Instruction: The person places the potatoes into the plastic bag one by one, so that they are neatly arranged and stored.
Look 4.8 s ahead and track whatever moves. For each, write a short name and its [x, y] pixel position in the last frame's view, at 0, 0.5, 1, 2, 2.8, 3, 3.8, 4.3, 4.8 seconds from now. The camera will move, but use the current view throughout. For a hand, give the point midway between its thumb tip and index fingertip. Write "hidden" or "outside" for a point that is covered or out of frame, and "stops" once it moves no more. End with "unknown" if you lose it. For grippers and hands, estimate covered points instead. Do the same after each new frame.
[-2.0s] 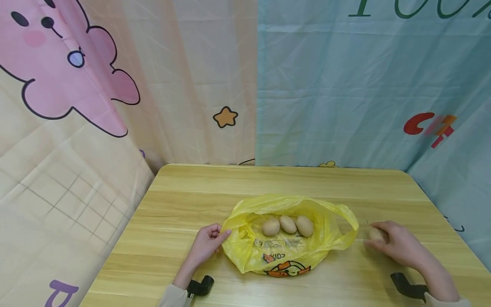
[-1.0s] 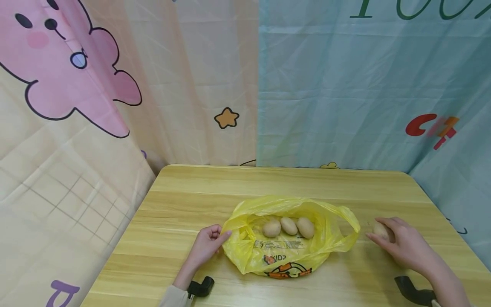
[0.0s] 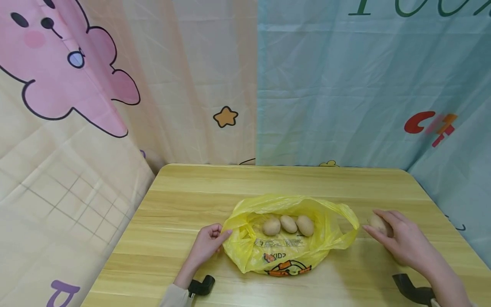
round potato: [378, 224] [375, 224] [369, 225] [343, 224] [315, 223] [309, 224] [293, 229] [288, 233] [286, 236]
right hand: [369, 222] [364, 221] [358, 223] [335, 225] [308, 226] [302, 229] [286, 234] [279, 238] [277, 240]

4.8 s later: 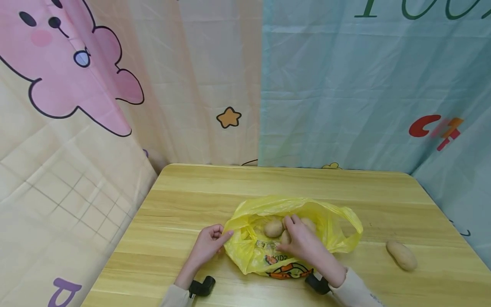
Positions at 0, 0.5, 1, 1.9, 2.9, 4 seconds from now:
right hand: [279, 242] [278, 242] [278, 241] [278, 240] [281, 236] [292, 223]

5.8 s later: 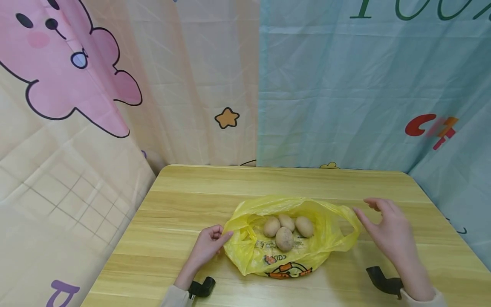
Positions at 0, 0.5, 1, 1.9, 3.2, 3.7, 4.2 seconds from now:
right hand: [360, 209] [375, 213] [384, 220] [390, 233] [392, 244] stops

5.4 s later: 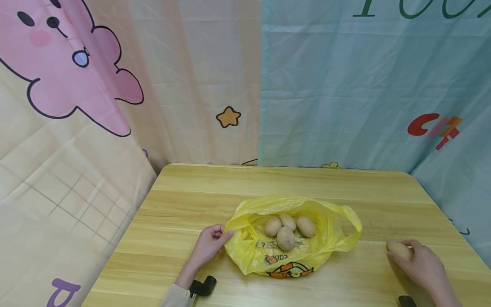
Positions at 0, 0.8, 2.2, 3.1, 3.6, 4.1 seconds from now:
long oval potato: [401, 252] [400, 250] [394, 239] [385, 233] [378, 230] [366, 227]
right hand: [398, 248] [398, 245] [389, 238] [380, 233] [375, 230] [363, 229]

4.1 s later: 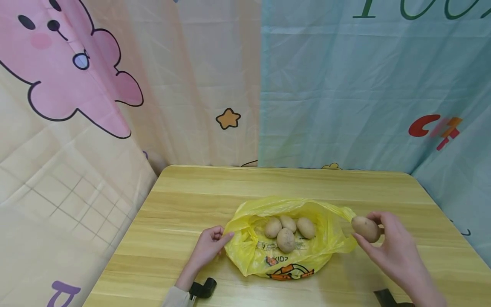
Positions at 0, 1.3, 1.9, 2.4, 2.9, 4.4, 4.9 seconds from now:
long oval potato: [366, 229] [319, 223] [307, 227] [305, 230] [304, 234] [304, 240] [304, 240]
right hand: [363, 230] [314, 224] [302, 230] [300, 232] [299, 237] [301, 243] [301, 243]

